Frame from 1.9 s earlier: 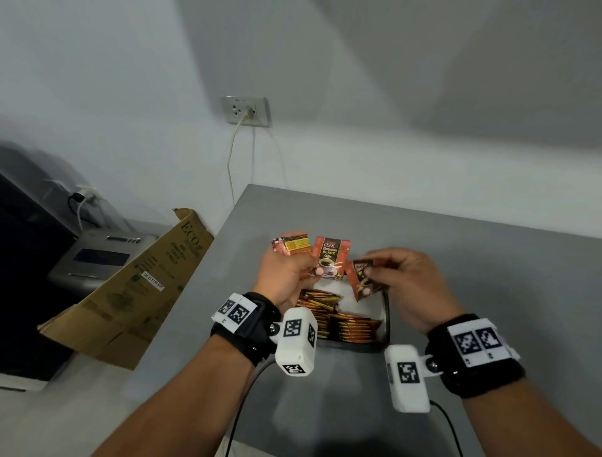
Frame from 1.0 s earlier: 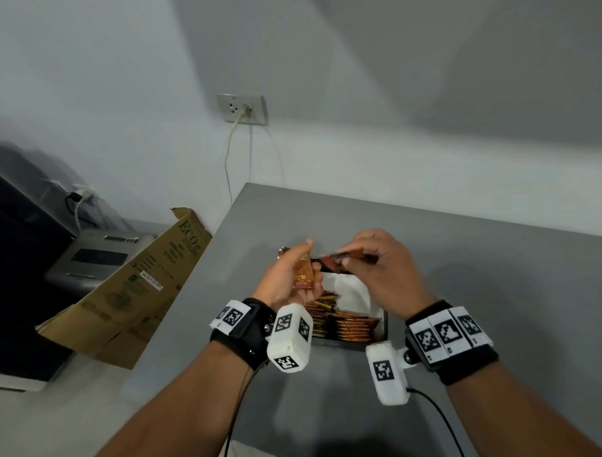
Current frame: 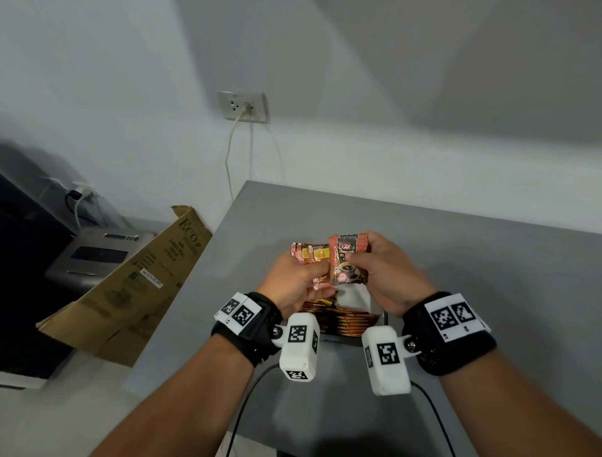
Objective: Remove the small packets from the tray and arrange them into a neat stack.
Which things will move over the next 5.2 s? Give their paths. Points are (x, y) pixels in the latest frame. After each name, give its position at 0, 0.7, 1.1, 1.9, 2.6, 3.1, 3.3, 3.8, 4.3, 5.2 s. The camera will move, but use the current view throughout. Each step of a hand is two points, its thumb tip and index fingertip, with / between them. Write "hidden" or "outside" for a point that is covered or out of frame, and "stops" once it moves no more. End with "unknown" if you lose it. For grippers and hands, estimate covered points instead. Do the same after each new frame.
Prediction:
bunch of orange coffee packets: (312, 257) (315, 257) (311, 253) (309, 256) (303, 251) (311, 257) (306, 270) (304, 255) (335, 264) (328, 279)
left hand: (331, 263)/(334, 258) (322, 259)/(331, 252) (325, 253)/(332, 259) (321, 258)/(323, 245) (324, 265)/(325, 249) (327, 267)/(325, 253) (311, 239)/(323, 258) (310, 243)/(317, 240) (313, 253)/(328, 249) (341, 276)/(339, 248)
right hand: (345, 257)/(341, 245) (351, 257)/(353, 247) (351, 247)/(350, 235) (351, 254)/(345, 240) (339, 269)/(337, 255) (346, 256)/(340, 241) (347, 252)/(346, 241) (345, 265)/(346, 249) (340, 264)/(340, 247) (320, 311)/(309, 254)

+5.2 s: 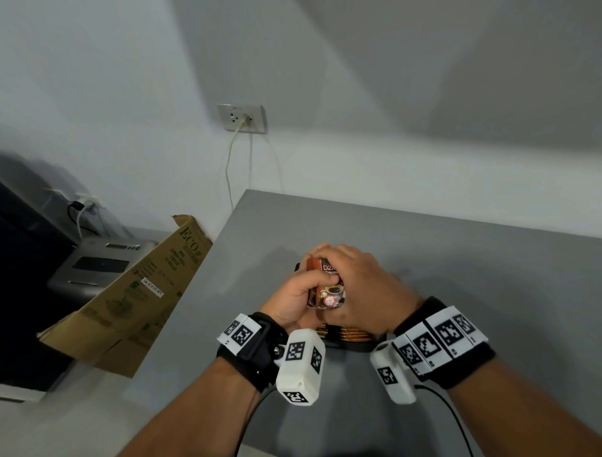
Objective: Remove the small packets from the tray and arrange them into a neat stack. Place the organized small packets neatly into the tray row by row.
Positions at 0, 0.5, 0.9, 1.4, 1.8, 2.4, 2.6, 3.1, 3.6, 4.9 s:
bunch of orange coffee packets: (325, 284) (329, 276) (289, 266) (281, 271) (284, 271) (311, 269) (311, 264) (271, 267) (273, 271) (265, 265)
left hand: (338, 280)/(336, 253) (342, 282)/(335, 247) (295, 267)/(297, 245) (288, 272)/(290, 254) (290, 272)/(293, 255) (329, 280)/(317, 252) (335, 274)/(319, 246) (284, 257)/(278, 249) (284, 265)/(284, 258) (278, 252)/(270, 248)
right hand: (318, 316)/(307, 259) (343, 265)/(337, 251) (375, 256)/(369, 257) (377, 263)/(369, 264) (377, 262)/(370, 264) (328, 257)/(323, 242) (331, 253)/(324, 251) (348, 259)/(337, 262) (347, 259)/(340, 262) (322, 245)/(313, 248)

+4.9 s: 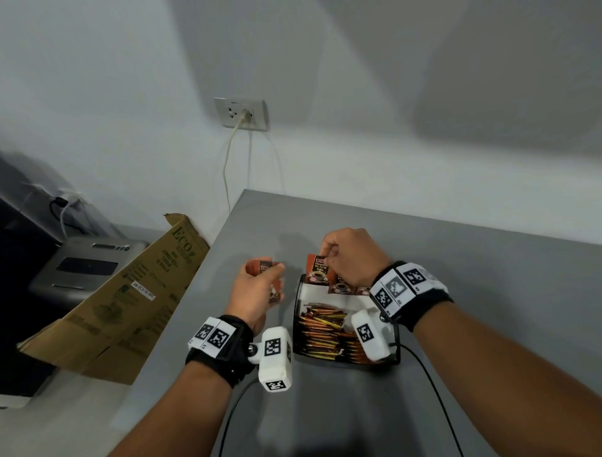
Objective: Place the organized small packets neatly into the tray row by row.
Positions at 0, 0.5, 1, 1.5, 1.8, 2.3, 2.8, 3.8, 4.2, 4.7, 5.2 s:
bunch of orange coffee packets: (269, 279) (258, 288) (268, 286) (283, 283) (273, 277) (264, 291) (277, 290) (280, 285) (299, 284) (310, 275) (303, 282)
orange coffee packet: (319, 269) (314, 278) (314, 281) (316, 283) hidden hidden hidden hidden hidden hidden hidden
orange coffee packet: hidden hidden hidden hidden (316, 266) (314, 283) (314, 284) (319, 286) stops
left hand: (283, 266)/(274, 260) (271, 281)/(266, 269) (276, 294)/(276, 273) (288, 289)/(285, 269) (292, 272)/(284, 260) (277, 289)/(275, 277) (279, 291)/(284, 276) (294, 285)/(292, 277) (307, 290)/(308, 274) (327, 273)/(322, 261) (316, 284)/(313, 272)
right hand: (331, 257)/(321, 262) (326, 268)/(316, 272) (327, 270)/(315, 273) (308, 259)/(303, 253) (323, 253)/(314, 253) (332, 271)/(314, 277) (328, 270)/(318, 270) (360, 273)/(347, 277) (356, 265)/(348, 265) (388, 278)/(386, 271) (381, 285)/(378, 274)

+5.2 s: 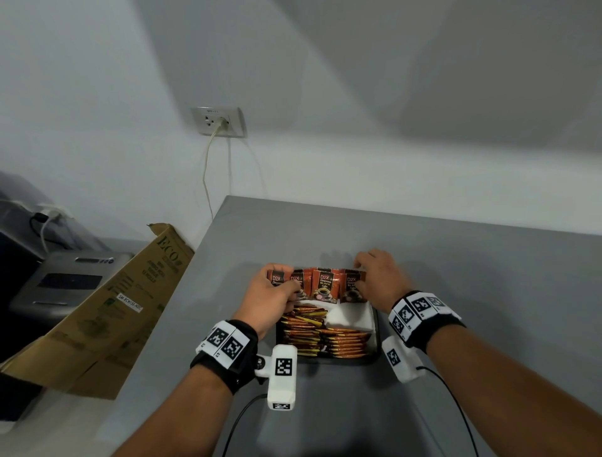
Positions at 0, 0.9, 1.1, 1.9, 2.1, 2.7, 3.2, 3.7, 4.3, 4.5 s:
bunch of orange coffee packets: (283, 282) (305, 280) (285, 278) hidden hidden hidden hidden hidden hidden hidden
second bunch of orange coffee packets: (305, 316) (305, 316) (305, 316) (305, 316) (305, 316) (305, 316) (304, 313) (308, 303) (302, 273) (314, 280)
orange coffee packet: hidden (327, 280) (354, 286) (354, 302) (354, 302) hidden hidden hidden hidden hidden
left hand: (296, 283)/(293, 271) (329, 289)/(322, 276) (293, 286)/(300, 274) (318, 302)/(312, 281) (307, 290)/(303, 273) (287, 313)/(286, 292) (293, 315)/(283, 296) (296, 317)/(283, 299) (305, 267)/(320, 263) (321, 283)/(337, 275)
right hand: (361, 281)/(357, 271) (335, 274)/(331, 271) (363, 277)/(358, 273) (326, 282)/(325, 271) (335, 270)/(329, 269) (344, 279)/(331, 283) (309, 313)/(304, 299) (315, 302)/(307, 291) (296, 314)/(301, 259) (307, 319)/(294, 260)

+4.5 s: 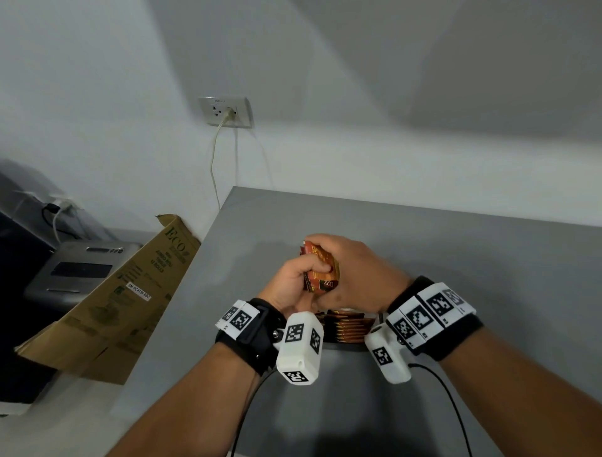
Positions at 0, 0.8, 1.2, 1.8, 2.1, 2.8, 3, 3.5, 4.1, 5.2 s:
second bunch of orange coffee packets: (320, 268) (318, 270) (317, 264) (315, 265) (316, 262) (330, 281) (325, 279) (325, 259) (329, 266) (326, 259)
left hand: (327, 268)/(342, 261) (325, 243)/(330, 243) (324, 250)/(331, 238) (321, 261)/(323, 239) (327, 257)/(323, 239) (332, 263)/(338, 256) (318, 267)/(328, 247) (330, 266)/(335, 260) (333, 256)/(329, 255) (328, 262)/(329, 257)
right hand: (313, 302)/(300, 246) (344, 244)/(353, 248) (329, 272)/(330, 272) (345, 253)/(340, 252) (338, 260)/(342, 254) (351, 239)/(353, 236) (359, 241)/(359, 240) (346, 244)/(351, 237) (353, 239)/(355, 234) (351, 240)/(354, 232)

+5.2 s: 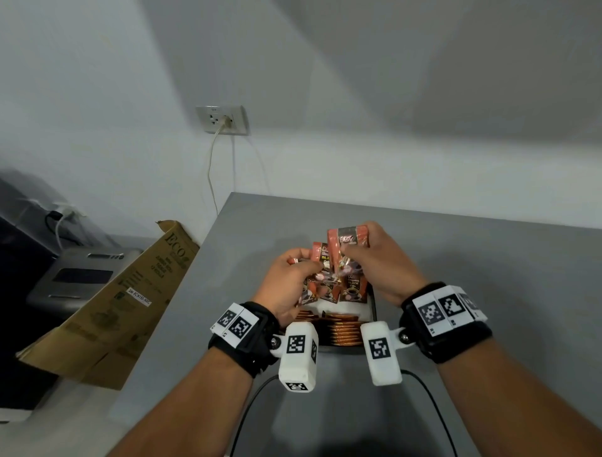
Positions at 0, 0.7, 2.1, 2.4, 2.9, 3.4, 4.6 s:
second bunch of orange coffee packets: (317, 262) (326, 269) (311, 267) (308, 271) (296, 265) (240, 272) (260, 281)
left hand: (321, 265)/(321, 260) (321, 266)/(317, 249) (320, 275)/(326, 257) (320, 273)/(327, 259) (317, 274)/(305, 237) (254, 262)/(246, 250) (270, 289)/(269, 266)
right hand: (342, 244)/(345, 236) (332, 264)/(323, 256) (307, 298)/(294, 245) (303, 302)/(291, 249) (317, 250)/(310, 249) (320, 258)/(308, 267) (312, 262)/(307, 267)

